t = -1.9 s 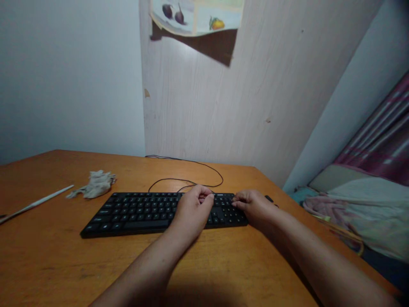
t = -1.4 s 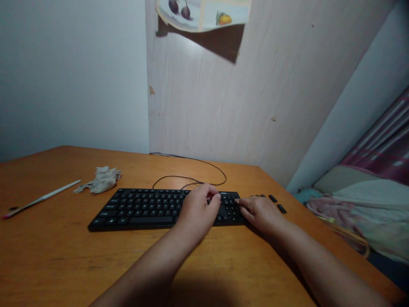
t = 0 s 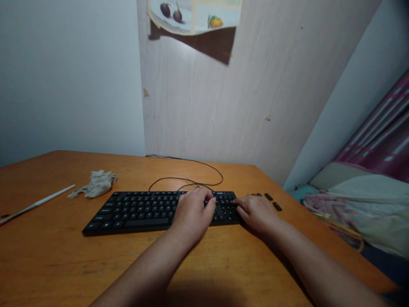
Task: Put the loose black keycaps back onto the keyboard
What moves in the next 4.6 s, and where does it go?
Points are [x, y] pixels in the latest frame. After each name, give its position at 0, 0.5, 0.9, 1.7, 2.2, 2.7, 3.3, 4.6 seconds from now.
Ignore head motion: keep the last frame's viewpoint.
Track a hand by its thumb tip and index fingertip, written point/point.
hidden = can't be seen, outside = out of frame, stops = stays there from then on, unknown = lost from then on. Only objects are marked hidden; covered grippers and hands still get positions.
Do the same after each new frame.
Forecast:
long black keycap: [268, 196] [268, 196] [268, 197] [267, 199] [263, 193] [239, 196] [237, 198] [240, 200]
right hand: [240, 206]/[235, 206] [241, 202]/[234, 202] [265, 185]/[263, 188] [265, 196]/[268, 196] [262, 192]/[264, 193] [239, 200]/[238, 200] [236, 201]/[237, 202] [237, 200]/[241, 201]

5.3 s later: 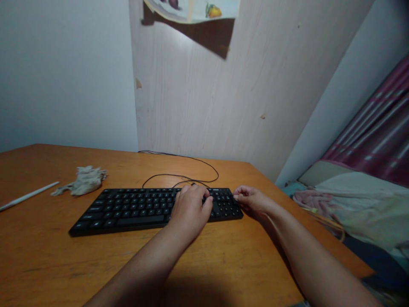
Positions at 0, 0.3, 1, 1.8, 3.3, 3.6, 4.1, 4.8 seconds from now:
right hand: [234, 198]/[236, 197] [233, 197]/[236, 198] [236, 203]/[232, 200] [238, 204]/[235, 197] [236, 206]/[232, 203] [236, 206]/[232, 206] [239, 209]/[232, 200] [241, 204]/[234, 202]

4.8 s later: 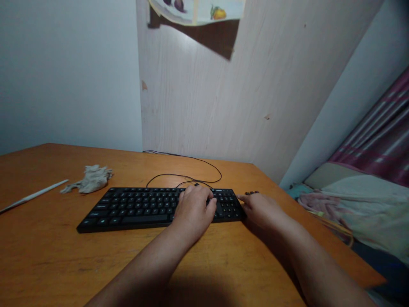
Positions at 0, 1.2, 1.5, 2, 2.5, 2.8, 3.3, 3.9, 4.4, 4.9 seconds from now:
wide black keycap: hidden hidden [256, 205] [256, 205] [249, 198] [248, 194] [242, 188] [228, 200] [226, 202] [225, 203]
left hand: [213, 200]/[213, 203] [210, 201]/[210, 203] [210, 199]/[209, 202] [210, 200]/[209, 203] [210, 201]/[209, 203] [211, 201]/[210, 203] [211, 202]/[210, 204] [213, 204]/[213, 205] [217, 211]/[219, 205] [221, 214]/[223, 205]
right hand: [245, 205]/[238, 203] [246, 204]/[239, 207] [268, 182]/[259, 180] [254, 191]/[251, 190] [249, 195]/[246, 193] [247, 195]/[244, 194] [243, 191]/[242, 190] [228, 205]/[226, 203] [226, 206]/[224, 204] [229, 208]/[226, 210]

